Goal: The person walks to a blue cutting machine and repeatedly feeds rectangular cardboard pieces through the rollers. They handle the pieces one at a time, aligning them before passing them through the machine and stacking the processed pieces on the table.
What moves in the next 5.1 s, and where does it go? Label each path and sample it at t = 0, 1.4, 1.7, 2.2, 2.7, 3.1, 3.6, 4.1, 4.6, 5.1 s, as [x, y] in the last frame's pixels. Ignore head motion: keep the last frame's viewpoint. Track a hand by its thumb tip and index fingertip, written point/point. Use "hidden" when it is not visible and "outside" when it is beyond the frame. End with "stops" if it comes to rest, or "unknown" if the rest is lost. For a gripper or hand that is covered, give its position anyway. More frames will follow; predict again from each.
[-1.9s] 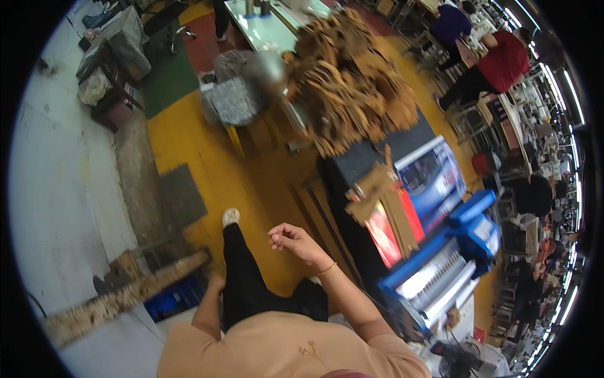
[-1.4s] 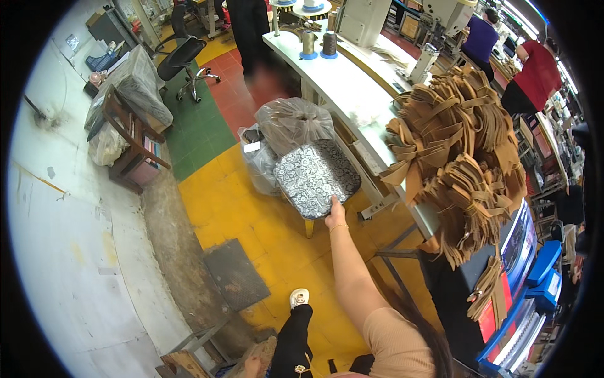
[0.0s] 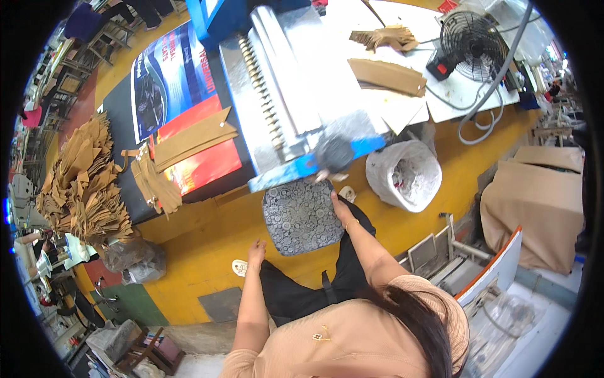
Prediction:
stool with gray patterned square seat: [302, 217] hidden hidden [313, 196] hidden hidden hidden hidden hidden hidden
brown cardboard strip: [388, 75] [388, 75] [388, 75] [388, 75] [388, 75] [388, 75] [382, 71] [386, 56] [356, 72] [327, 83]
left hand: [263, 242]/[259, 240] [235, 193]/[231, 183] [238, 178]/[224, 167] [233, 171]/[224, 158] [230, 176]/[193, 161] [221, 135]/[181, 126] [235, 104]/[207, 94] [246, 101]/[228, 91] [263, 108]/[268, 111] [271, 105]/[263, 108]
right hand: [332, 192]/[330, 200] [319, 185]/[323, 175] [332, 182]/[331, 169] [376, 182]/[371, 172] [402, 94]/[400, 92] [376, 82]/[376, 72] [379, 82]/[381, 75] [398, 65]/[393, 61] [337, 79]/[339, 79] [352, 91]/[342, 75]

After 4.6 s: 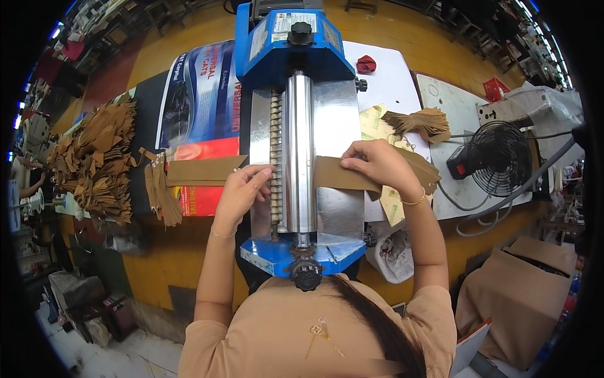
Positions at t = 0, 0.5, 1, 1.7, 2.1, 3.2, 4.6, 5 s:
brown cardboard strip: [357, 176] [327, 178] [270, 180] [217, 182] [166, 154] [201, 176] stops
brown cardboard strip: hidden hidden [392, 160] [392, 160] [393, 159] [360, 172] [239, 176] [159, 175]
left hand: [268, 169]/[273, 169] [276, 168]/[269, 166] [228, 168]/[231, 162] [161, 177]/[162, 166] [160, 143]/[161, 135] [269, 166]/[274, 166] [174, 168]/[178, 165] [135, 164]/[139, 159]
right hand: [345, 163]/[348, 160] [355, 178]/[351, 158] [400, 167]/[405, 155] [400, 164]/[404, 156] [402, 160]/[403, 155] [358, 161]/[357, 158] [399, 164]/[400, 156] [406, 156]/[404, 150]

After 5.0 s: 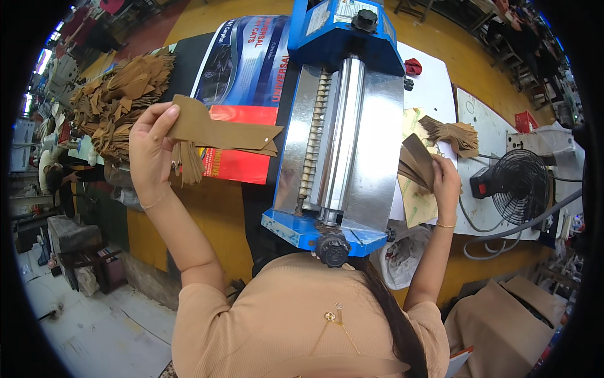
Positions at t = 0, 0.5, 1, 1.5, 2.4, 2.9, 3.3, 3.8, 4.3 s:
brown cardboard strip: [195, 123] [235, 123] [235, 133] [238, 133] [238, 133] [238, 133] [238, 133] hidden hidden
brown cardboard strip: [422, 161] [429, 159] [433, 167] [390, 162] [304, 145] [267, 138] [194, 119] [236, 132] [252, 132]
brown cardboard strip: hidden hidden hidden hidden [420, 162] [420, 162] [426, 162] [445, 161] [400, 164]
left hand: [172, 108]/[176, 104] [187, 113]/[189, 112] [193, 128]/[188, 121] [305, 136]/[307, 139] [257, 129]/[260, 123] [204, 123]/[207, 119] [192, 95]/[194, 95] [195, 121]/[196, 121] [251, 124]/[251, 117]
right hand: [436, 162]/[435, 156] [445, 161]/[445, 155] [445, 163]/[442, 156] [383, 148]/[385, 144] [424, 171]/[430, 161] [427, 169]/[431, 161] [440, 165]/[440, 159] [458, 164]/[459, 157] [401, 153]/[401, 150]

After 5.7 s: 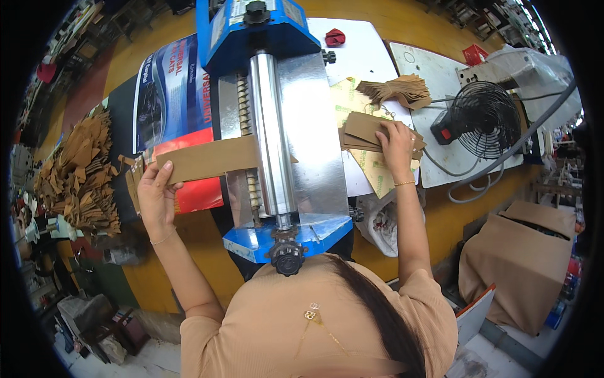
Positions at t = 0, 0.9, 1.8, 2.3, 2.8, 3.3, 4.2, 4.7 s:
brown cardboard strip: [212, 159] [160, 167] [166, 173] [166, 173] [166, 173] hidden hidden hidden
brown cardboard strip: [372, 129] [381, 127] [326, 140] [298, 146] [249, 154] [205, 164] [178, 168] [180, 167]
left hand: [167, 163]/[167, 158] [118, 171]/[121, 165] [192, 155]/[192, 148] [230, 140]/[237, 147] [223, 156]/[212, 150] [168, 174]/[158, 167] [147, 171]/[149, 168] [151, 169]/[143, 158]
right hand: [379, 134]/[384, 125] [399, 125]/[398, 119] [331, 128]/[330, 125] [338, 138]/[336, 127] [380, 133]/[380, 123] [379, 134]/[382, 121] [388, 130]/[388, 125] [379, 127]/[376, 123]

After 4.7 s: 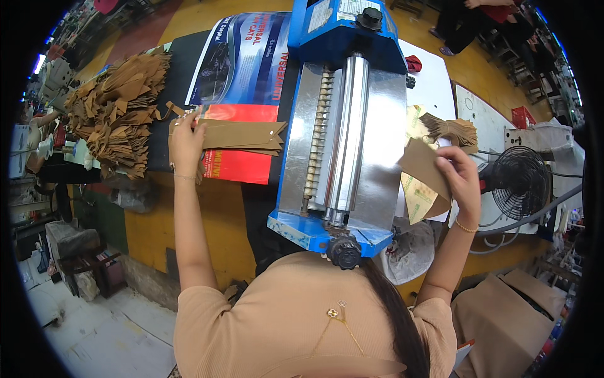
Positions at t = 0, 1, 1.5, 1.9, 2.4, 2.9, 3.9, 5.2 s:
brown cardboard strip: [428, 168] [354, 152] [298, 140] [255, 139] [201, 126] [238, 136] [236, 135] hidden
brown cardboard strip: hidden [424, 159] [424, 159] [424, 159] [424, 159] [438, 155] [387, 156] [267, 129]
left hand: [202, 124]/[197, 111] [299, 134]/[288, 120] [243, 125]/[245, 118] [195, 125]/[198, 118] [182, 112]/[185, 108] [201, 132]/[197, 128] [312, 130]/[305, 135] [211, 108]/[205, 101]
right hand: [437, 160]/[435, 155] [426, 163]/[429, 153] [427, 170]/[433, 156] [431, 169]/[437, 159] [435, 166]/[437, 162] [448, 164]/[448, 158] [388, 147]/[389, 141] [428, 166]/[432, 156]

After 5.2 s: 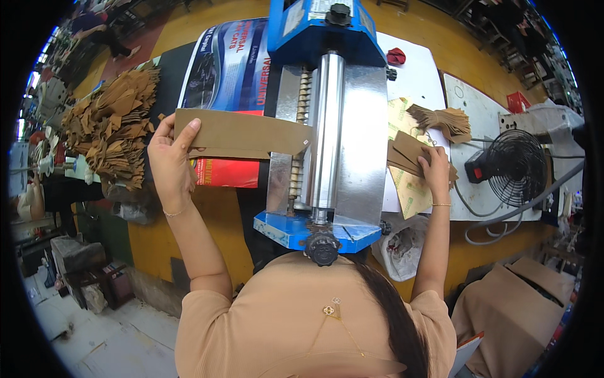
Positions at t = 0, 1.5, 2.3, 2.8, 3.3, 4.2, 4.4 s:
brown cardboard strip: [415, 151] [390, 143] [355, 135] [290, 128] [246, 129] [224, 137] [227, 138]
left hand: [193, 118]/[188, 112] [238, 127]/[233, 116] [302, 121]/[293, 116] [249, 121]/[242, 110] [198, 125]/[192, 112] [188, 134]/[186, 123] [191, 141]/[190, 131]
right hand: [420, 159]/[424, 148] [393, 133]/[394, 131] [398, 136]/[401, 127] [418, 154]/[422, 146] [423, 155]/[426, 151] [436, 148]/[436, 143] [436, 148]/[437, 143]

